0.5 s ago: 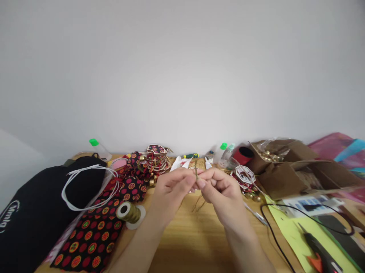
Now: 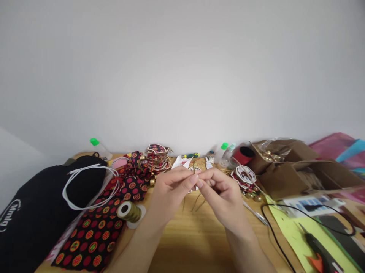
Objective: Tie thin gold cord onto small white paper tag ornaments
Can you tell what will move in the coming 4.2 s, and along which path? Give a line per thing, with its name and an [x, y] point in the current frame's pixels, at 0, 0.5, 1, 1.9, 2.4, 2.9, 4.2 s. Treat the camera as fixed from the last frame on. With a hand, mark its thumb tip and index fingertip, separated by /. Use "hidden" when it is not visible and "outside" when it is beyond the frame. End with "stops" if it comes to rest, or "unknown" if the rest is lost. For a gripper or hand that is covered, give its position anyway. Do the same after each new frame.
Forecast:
thin gold cord strands: [196, 186] [196, 182] [192, 184] [192, 180] [190, 180] [190, 184] [195, 179]
left hand: [198, 175]/[203, 189] [193, 173]/[201, 179] [195, 170]/[197, 176] [196, 168]/[197, 175] [192, 165]/[194, 169] [194, 168]/[197, 174] [197, 175]/[197, 188]
right hand: [196, 180]/[195, 186] [198, 175]/[195, 181] [200, 173]/[194, 175] [202, 170]/[198, 174] [197, 186]/[201, 202] [191, 190]/[189, 205] [195, 170]/[197, 173]

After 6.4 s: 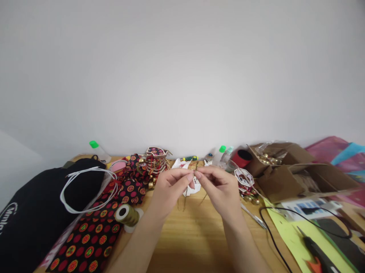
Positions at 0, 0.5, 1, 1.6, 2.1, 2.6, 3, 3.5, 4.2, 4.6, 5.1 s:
thin gold cord strands: [195, 178] [202, 181] [203, 179] [205, 178] [197, 189] [191, 189] [188, 189] [187, 187] [187, 187] [188, 187] [195, 185]
left hand: [195, 175]/[198, 181] [195, 171]/[197, 179] [195, 175]/[196, 198] [203, 194]/[197, 209] [192, 179]/[196, 179] [189, 176]/[192, 186] [191, 175]/[193, 187] [187, 173]/[192, 180] [186, 173]/[190, 180] [187, 173]/[191, 182] [198, 180]/[202, 186]
right hand: [196, 174]/[194, 174] [202, 170]/[202, 175] [202, 169]/[204, 176] [207, 167]/[208, 174] [191, 182]/[193, 191] [188, 185]/[189, 194] [187, 184]/[190, 194] [185, 186]/[189, 195] [187, 187]/[190, 192] [188, 187]/[192, 193] [195, 180]/[195, 186]

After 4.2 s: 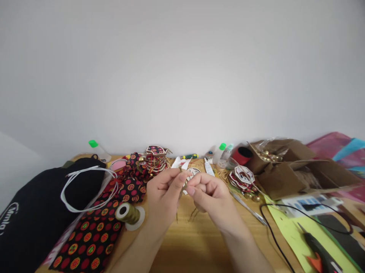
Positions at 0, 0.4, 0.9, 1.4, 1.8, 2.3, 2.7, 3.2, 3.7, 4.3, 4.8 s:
thin gold cord strands: [187, 186] [187, 186] [195, 183] [194, 181] [190, 181] [183, 178] [184, 179] [189, 176] [193, 175] [198, 180] [199, 182]
left hand: [185, 171]/[190, 179] [187, 171]/[191, 180] [198, 178]/[202, 184] [192, 174]/[199, 180] [189, 168]/[190, 174] [188, 165]/[187, 168] [187, 168]/[190, 171] [193, 175]/[197, 184] [193, 175]/[200, 183] [197, 178]/[201, 189] [198, 180]/[202, 191]
right hand: [186, 185]/[190, 191] [187, 185]/[192, 192] [194, 179]/[195, 185] [196, 177]/[192, 182] [196, 172]/[190, 176] [197, 178]/[198, 192] [184, 192]/[186, 205] [199, 180]/[199, 164] [190, 175]/[186, 177] [198, 171]/[189, 175] [202, 169]/[192, 177]

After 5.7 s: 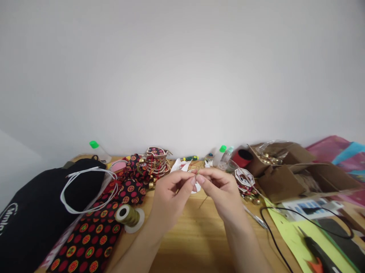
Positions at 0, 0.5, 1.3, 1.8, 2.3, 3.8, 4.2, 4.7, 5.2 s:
thin gold cord strands: [196, 179] [199, 180] [202, 178] [205, 179] [207, 180] [203, 187] [203, 186] [205, 186] [207, 183]
left hand: [195, 179]/[199, 185] [196, 176]/[198, 182] [199, 177]/[192, 194] [201, 178]/[194, 197] [198, 174]/[194, 193] [200, 184]/[194, 200] [200, 183]/[194, 198] [200, 183]/[193, 201] [206, 191]/[207, 204]
right hand: [195, 178]/[195, 174] [199, 174]/[200, 183] [204, 169]/[205, 177] [209, 173]/[212, 180] [209, 172]/[212, 182] [203, 177]/[207, 186] [203, 177]/[209, 186] [203, 178]/[209, 188] [208, 167]/[210, 175]

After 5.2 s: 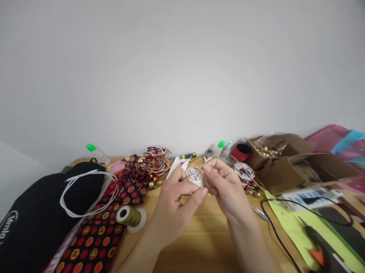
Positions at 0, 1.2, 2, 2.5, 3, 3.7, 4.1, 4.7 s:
thin gold cord strands: [204, 180] [190, 190] [187, 192] [183, 194] [182, 194] [182, 193] stops
left hand: [203, 188]/[205, 201] [188, 174]/[198, 172] [191, 176]/[198, 182] [186, 174]/[197, 180] [187, 174]/[194, 179] [181, 174]/[192, 175] [179, 171]/[190, 175] [186, 169]/[200, 176]
right hand: [205, 164]/[207, 172] [190, 180]/[195, 189] [182, 189]/[186, 196] [181, 193]/[188, 202] [182, 194]/[186, 199] [181, 193]/[187, 198] [182, 193]/[188, 199] [184, 193]/[191, 199]

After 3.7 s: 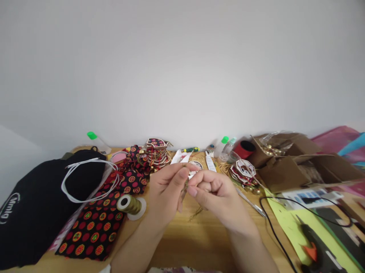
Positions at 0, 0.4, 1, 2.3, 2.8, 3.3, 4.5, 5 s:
left hand: [186, 167]/[197, 169] [185, 164]/[195, 169] [192, 163]/[205, 170] [191, 168]/[198, 180] [194, 170]/[193, 188] [194, 171]/[189, 193] [194, 165]/[202, 171] [193, 164]/[200, 169]

